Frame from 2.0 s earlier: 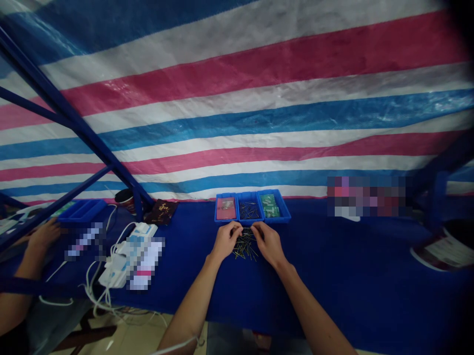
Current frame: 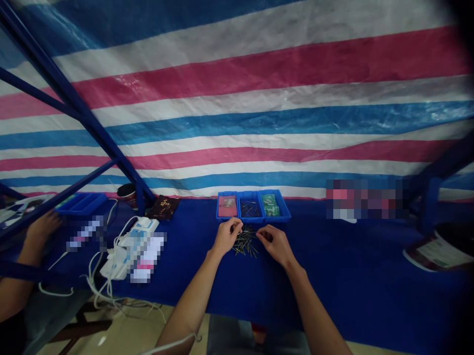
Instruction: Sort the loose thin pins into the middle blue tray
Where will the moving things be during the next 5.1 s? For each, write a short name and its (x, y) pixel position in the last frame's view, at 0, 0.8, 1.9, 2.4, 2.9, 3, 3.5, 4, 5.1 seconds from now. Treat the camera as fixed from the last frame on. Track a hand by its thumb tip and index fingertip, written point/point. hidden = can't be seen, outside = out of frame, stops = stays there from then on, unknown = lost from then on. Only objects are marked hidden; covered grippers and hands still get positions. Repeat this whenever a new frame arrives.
right hand: (257, 233)/(257, 236) (257, 236)/(256, 238) (251, 230)/(245, 229) (251, 230)/(247, 228) (251, 229)/(247, 230) (251, 228)/(248, 231) (254, 229)/(249, 230) stops

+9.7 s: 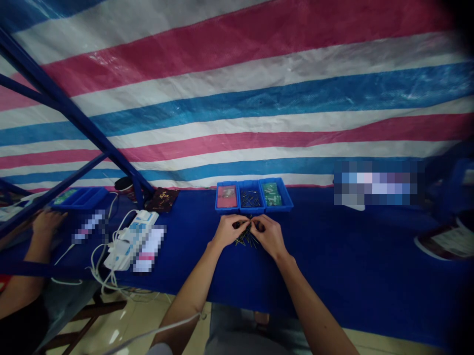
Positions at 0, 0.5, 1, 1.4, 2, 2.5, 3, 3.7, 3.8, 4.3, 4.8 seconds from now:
thin metal pin: (250, 221) (250, 221) (249, 221) (249, 220) (248, 221) (248, 221) (249, 221) (259, 214) (260, 208) hidden hidden
left hand: (248, 223)/(250, 221) (248, 223)/(250, 221) (248, 222)/(250, 220) (247, 220)/(248, 220) (248, 221)/(250, 221) (248, 222)/(249, 223) (247, 221)/(247, 222) (241, 214)/(242, 217) (241, 215)/(242, 218) (238, 214)/(232, 225) (237, 213)/(225, 225)
right hand: (254, 223)/(251, 224) (254, 223)/(252, 224) (252, 223)/(249, 222) (253, 221)/(250, 224) (251, 222)/(249, 223) (252, 222)/(249, 224) (253, 221)/(250, 223) (263, 214)/(260, 215) (263, 209)/(260, 209) (258, 234)/(258, 237) (262, 241)/(261, 244)

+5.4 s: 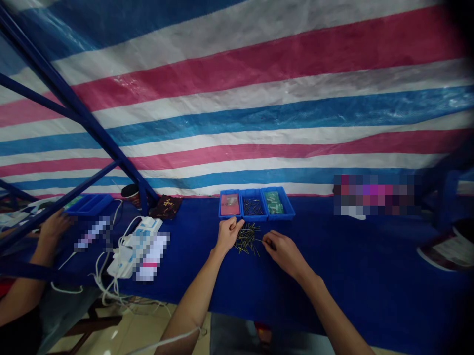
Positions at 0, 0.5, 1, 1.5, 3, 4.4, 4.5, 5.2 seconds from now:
thin metal pin: (261, 241) (247, 224) stops
left hand: (243, 221)/(231, 231) (245, 223)/(246, 227) (246, 226)/(249, 230) stops
right hand: (265, 241)/(265, 246) (251, 225)/(247, 226) (251, 226)/(245, 225) (252, 227)/(249, 231) (251, 228)/(249, 224) (251, 227)/(249, 224) (252, 227)/(248, 226) (253, 227)/(249, 228)

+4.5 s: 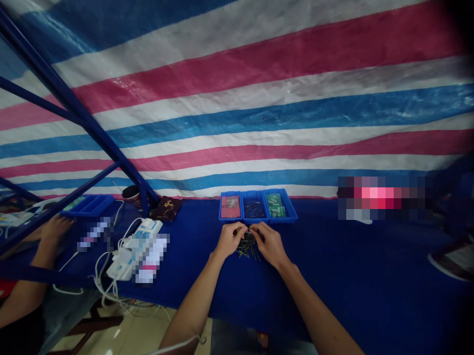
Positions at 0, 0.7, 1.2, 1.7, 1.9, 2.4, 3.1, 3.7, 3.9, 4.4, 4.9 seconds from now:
right hand: (253, 230)/(249, 229) (254, 230)/(249, 231) (254, 228)/(253, 234) (254, 231)/(251, 228) (256, 230)/(252, 232) (254, 230)/(252, 228) (255, 229)/(253, 226) (257, 228)/(254, 231) (256, 227)/(257, 236) (256, 229)/(252, 231) (253, 230)/(250, 227)

